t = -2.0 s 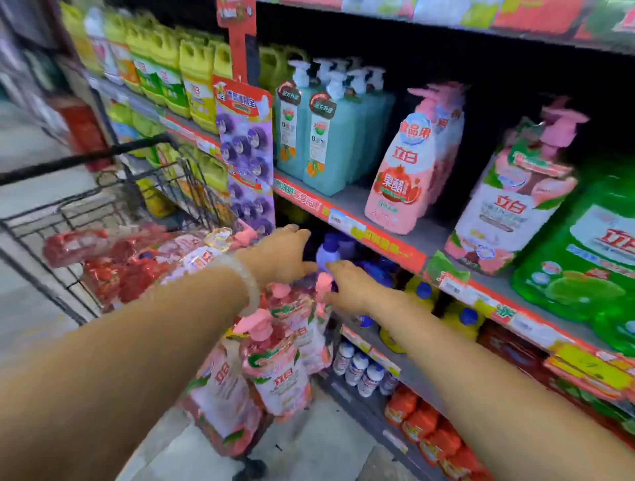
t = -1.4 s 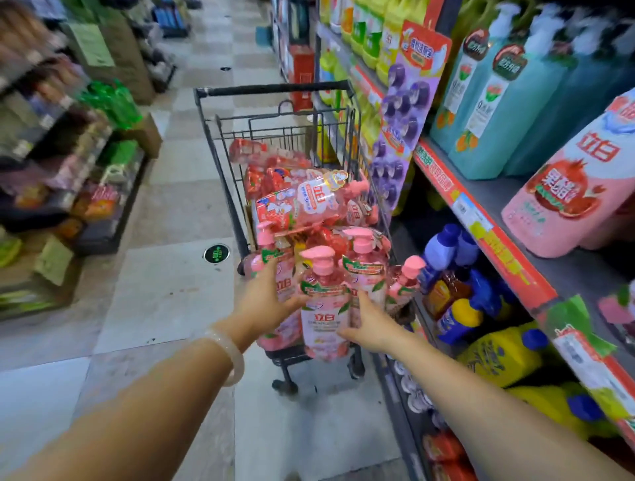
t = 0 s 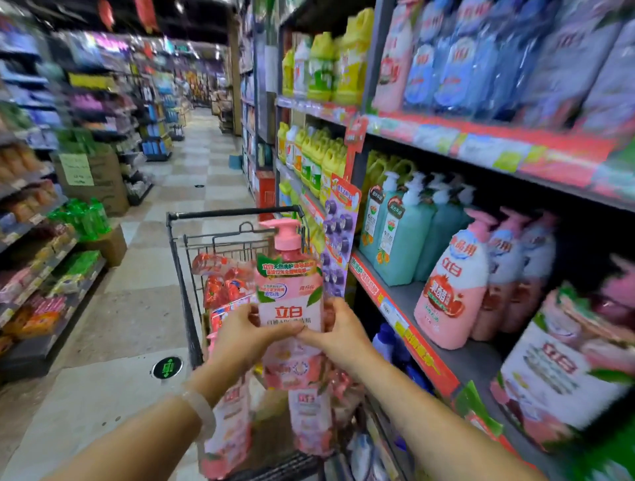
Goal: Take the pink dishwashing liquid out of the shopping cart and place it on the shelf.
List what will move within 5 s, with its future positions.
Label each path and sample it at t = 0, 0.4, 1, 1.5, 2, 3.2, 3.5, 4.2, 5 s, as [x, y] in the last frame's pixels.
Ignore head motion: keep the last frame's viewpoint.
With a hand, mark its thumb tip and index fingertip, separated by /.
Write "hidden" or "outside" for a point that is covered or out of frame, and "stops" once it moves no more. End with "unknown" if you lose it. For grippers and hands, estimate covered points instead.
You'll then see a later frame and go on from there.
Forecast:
pink peach dishwashing liquid pump bottle: [291, 317] [366, 186] outside [552, 58] [547, 63] [542, 66] [533, 64] stops
pink peach dishwashing liquid pump bottle: [312, 412] [312, 412] hidden hidden hidden hidden hidden [309, 375] [306, 365]
left hand: [304, 328]/[284, 313] [383, 201]/[367, 186] outside [539, 55]/[544, 51] [516, 88]/[498, 81] [504, 114]/[484, 111] [483, 79]/[465, 57] [313, 377]/[298, 356] [314, 392]/[296, 368]
right hand: [290, 332]/[311, 305] [370, 201]/[396, 181] outside [531, 62]/[589, 48] [508, 106]/[574, 65] [505, 112]/[570, 78] [500, 60]/[546, 26] [318, 396]/[331, 375] [301, 389]/[325, 350]

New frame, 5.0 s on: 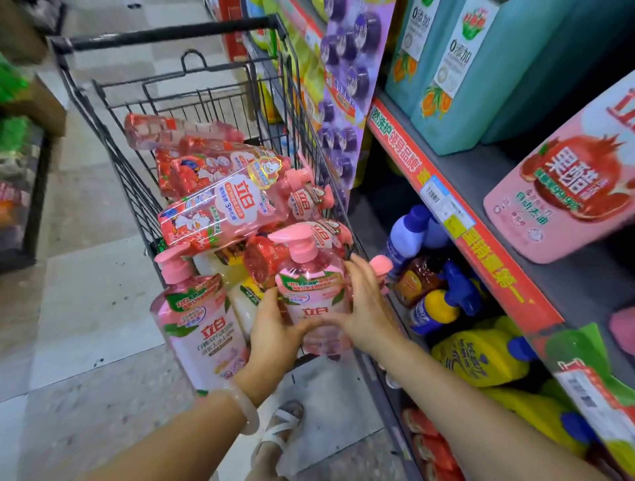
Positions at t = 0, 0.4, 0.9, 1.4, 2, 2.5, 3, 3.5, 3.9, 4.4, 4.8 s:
pink peach dishwashing liquid pump bottle: [314, 298] [363, 148] hidden hidden hidden hidden hidden hidden hidden hidden hidden
pink peach dishwashing liquid pump bottle: [378, 283] [378, 283] [378, 283] [378, 283] [378, 283] [378, 283] [378, 283] [378, 283] [378, 283] [358, 301] [361, 292]
left hand: [326, 318]/[299, 288] [383, 175]/[319, 113] unknown
right hand: [309, 316]/[338, 259] [357, 150]/[403, 77] unknown

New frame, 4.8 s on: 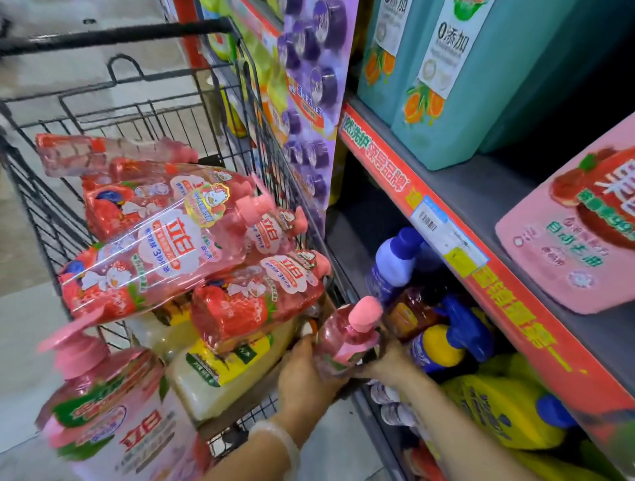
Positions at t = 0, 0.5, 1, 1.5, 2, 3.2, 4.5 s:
pink peach dishwashing liquid pump bottle: [346, 339] [350, 336] outside hidden hidden hidden hidden
pink peach dishwashing liquid pump bottle: [124, 422] [124, 422] [124, 422] hidden hidden hidden [146, 423]
left hand: [360, 364]/[329, 333] [370, 358]/[336, 321] outside unknown
right hand: [347, 377]/[359, 323] [360, 358]/[370, 309] [440, 60]/outside unknown

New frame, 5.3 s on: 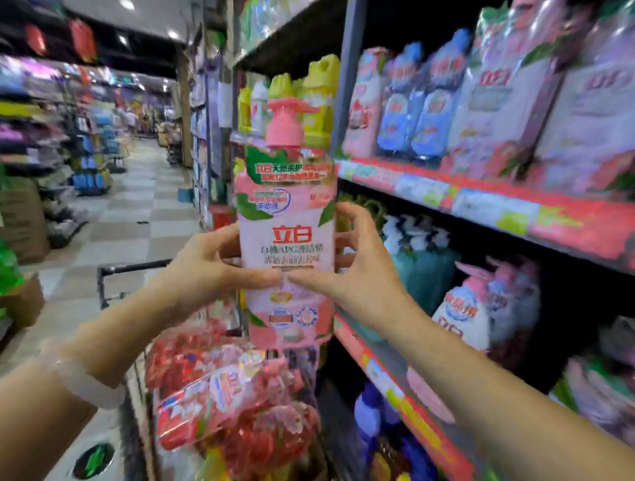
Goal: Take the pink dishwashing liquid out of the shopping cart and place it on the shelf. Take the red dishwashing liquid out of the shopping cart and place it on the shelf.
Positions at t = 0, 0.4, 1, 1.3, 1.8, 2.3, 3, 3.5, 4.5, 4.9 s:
pink peach dishwashing liquid pump bottle: [287, 248] outside [598, 87] [594, 84] [585, 85] [592, 80] [582, 83] [611, 69] stops
left hand: [276, 286]/[280, 244] [524, 71]/[539, 20] [566, 118]/[555, 110] [551, 138]/[553, 114] [507, 148]/[511, 135] [526, 146]/[471, 99] [517, 154]/[464, 98] [484, 185]/[460, 145] [203, 420]/[186, 384] [197, 405]/[190, 397]
right hand: [283, 276]/[323, 205] [553, 57]/outside [572, 123]/outside [552, 137]/outside [531, 140]/outside [527, 151]/outside [524, 151]/outside [508, 134]/[547, 65] [229, 446]/[244, 428] [188, 404]/[197, 426]

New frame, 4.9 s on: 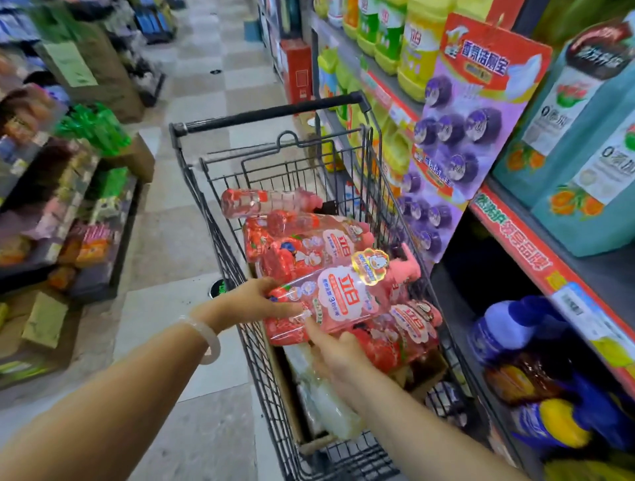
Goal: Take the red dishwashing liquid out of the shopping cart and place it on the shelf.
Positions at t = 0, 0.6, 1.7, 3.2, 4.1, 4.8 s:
red berry dishwashing liquid pump bottle: [332, 298] [313, 302] hidden hidden hidden hidden
left hand: [304, 312]/[294, 293] [285, 333]/[292, 313] unknown

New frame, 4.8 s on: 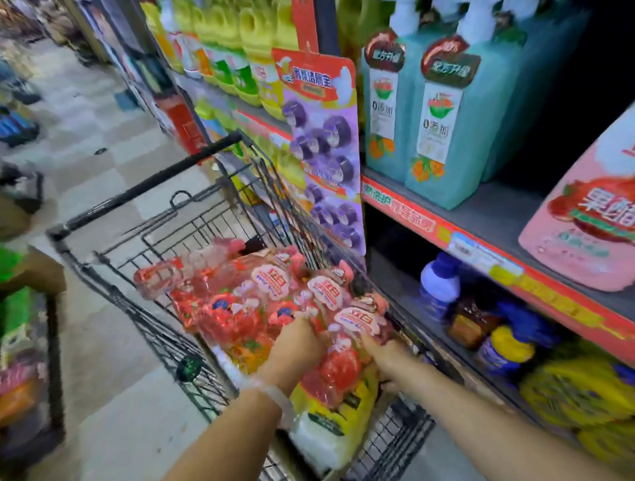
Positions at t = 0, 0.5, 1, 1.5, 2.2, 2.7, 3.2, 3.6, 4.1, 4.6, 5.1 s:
red berry dishwashing liquid pump bottle: [345, 349] [350, 358] [352, 361] [356, 347] hidden hidden hidden hidden hidden hidden hidden
left hand: [334, 329]/[311, 337] [349, 349]/[322, 357] [347, 337]/[327, 357] [353, 346]/[340, 356] unknown
right hand: [357, 332]/[367, 335] [343, 338]/[349, 349] [348, 341]/[353, 353] [356, 343]/[365, 333] unknown

